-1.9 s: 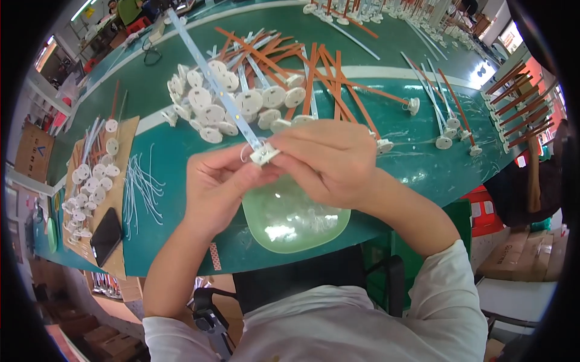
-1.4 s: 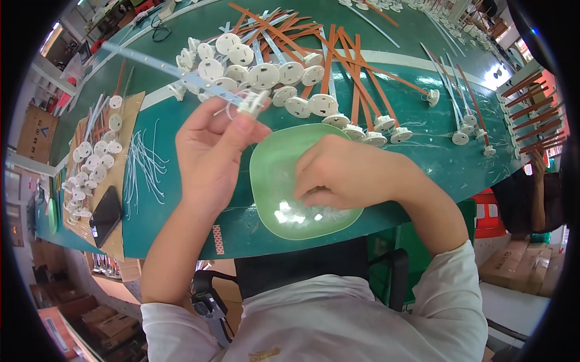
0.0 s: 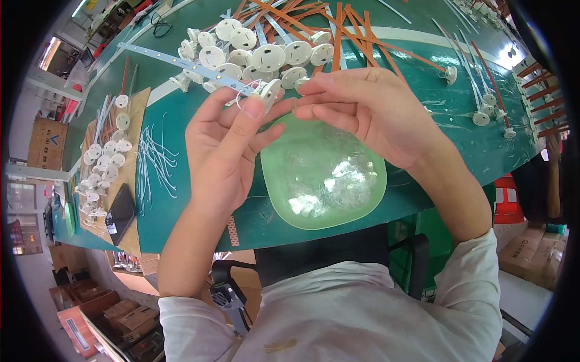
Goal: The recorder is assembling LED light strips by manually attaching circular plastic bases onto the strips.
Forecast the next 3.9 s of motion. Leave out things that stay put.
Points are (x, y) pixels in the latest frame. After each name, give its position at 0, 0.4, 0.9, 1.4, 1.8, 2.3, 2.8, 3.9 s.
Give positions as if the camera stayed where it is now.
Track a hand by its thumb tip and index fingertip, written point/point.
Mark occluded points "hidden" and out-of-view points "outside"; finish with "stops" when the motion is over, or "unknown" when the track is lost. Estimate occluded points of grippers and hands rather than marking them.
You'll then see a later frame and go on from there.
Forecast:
LED strip with round white base: (204, 71) (198, 82) (204, 120) (207, 121) (207, 123) (201, 114) (469, 42) hidden
LED strip with round white base: (406, 53) (406, 53) (406, 53) (406, 53) (406, 53) (406, 53) (406, 53) outside
left hand: (249, 103)/(250, 81) (242, 114)/(247, 76) (254, 136)/(251, 82) (255, 135)/(256, 83) (258, 143)/(260, 88) (258, 123)/(241, 79) (247, 96)/(257, 91) (302, 147)/(312, 120)
right hand: (321, 81)/(301, 80) (314, 107)/(305, 92) (307, 122)/(303, 111) (303, 128)/(303, 118) (302, 136)/(303, 127) (291, 125)/(296, 99) (482, 91)/(488, 75) (409, 62)/(402, 61)

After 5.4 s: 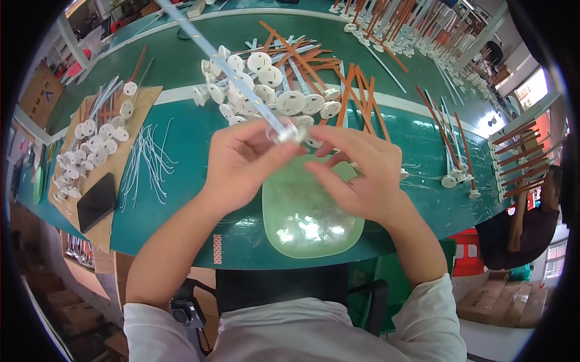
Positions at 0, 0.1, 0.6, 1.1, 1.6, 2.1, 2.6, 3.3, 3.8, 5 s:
LED strip with round white base: (231, 74) (201, 80) (196, 87) (220, 88) (221, 86) (221, 85) (221, 87) (223, 93) (221, 93) (215, 152)
left hand: (288, 145)/(295, 122) (276, 126)/(279, 114) (275, 125)/(276, 106) (290, 151)/(295, 130) (290, 145)/(294, 125) (290, 143)/(292, 124) (288, 146)/(291, 123) (273, 144)/(290, 129) (275, 144)/(289, 128) (281, 175)/(280, 141)
right hand: (316, 161)/(316, 138) (314, 177)/(309, 155) (310, 194)/(307, 190) (314, 175)/(317, 170) (309, 239)/(298, 226) (307, 240)/(298, 228) (310, 222)/(309, 219) (325, 168)/(325, 161) (319, 171)/(317, 158) (322, 186)/(321, 162)

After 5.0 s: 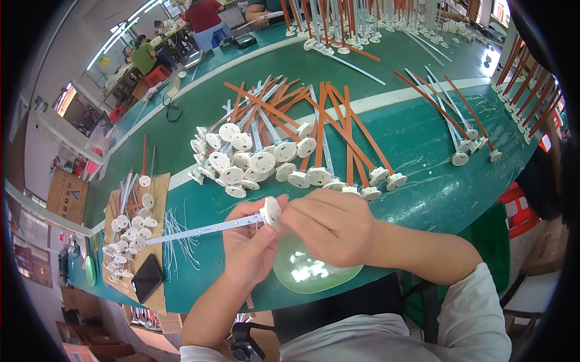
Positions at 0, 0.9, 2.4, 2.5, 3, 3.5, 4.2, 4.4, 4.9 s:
LED strip with round white base: (213, 228) (201, 201) hidden hidden hidden hidden hidden hidden hidden
LED strip with round white base: (345, 136) (345, 136) (355, 112) (329, 101) (270, 144) (237, 149) (169, 161) (186, 168) (191, 162)
left hand: (269, 230)/(261, 201) (291, 238)/(285, 213) (282, 215)/(280, 218) (292, 222)/(293, 211) (280, 226)/(304, 204) (264, 219)/(279, 188) (255, 201)/(239, 169) (266, 205)/(254, 176) (271, 204)/(261, 178)
right hand: (310, 227)/(293, 212) (289, 241)/(275, 231) (378, 154)/(381, 162) (340, 141)/(337, 161) (280, 176)/(279, 177) (290, 208)/(280, 208) (307, 226)/(300, 208) (320, 236)/(315, 225) (314, 225)/(314, 223)

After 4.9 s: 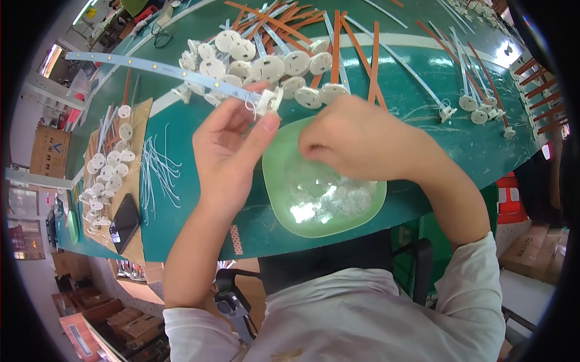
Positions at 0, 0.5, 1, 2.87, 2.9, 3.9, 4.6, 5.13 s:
LED strip with round white base: (177, 72) (183, 74) (183, 74) (190, 118) (193, 114) (184, 93) (190, 67) (483, 77)
left hand: (276, 119)/(264, 88) (278, 121)/(267, 90) (262, 109)/(259, 84) (258, 141)/(251, 102) (254, 137)/(250, 97) (229, 118)/(234, 67) (277, 146)/(265, 95) (275, 113)/(277, 111)
right hand: (323, 154)/(323, 151) (322, 205)/(319, 202) (308, 147)/(301, 149) (293, 134)/(284, 126) (292, 135)/(283, 126) (300, 112)/(300, 105) (289, 139)/(266, 111) (485, 90)/(490, 79)

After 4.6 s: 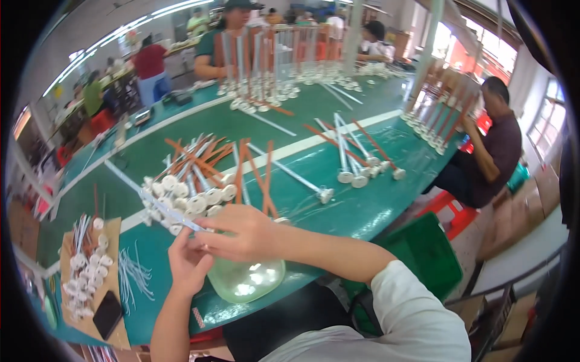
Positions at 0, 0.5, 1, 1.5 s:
LED strip with round white base: (159, 205) (363, 147) hidden hidden
LED strip with round white base: (288, 170) (288, 170) (273, 173) (247, 163)
left hand: (212, 249)/(201, 219) (209, 230)/(211, 228) (214, 234)/(213, 232) (222, 239)/(222, 236)
right hand: (218, 244)/(201, 230) (365, 157)/(368, 145) (271, 179)/(285, 181) (251, 164)/(256, 176)

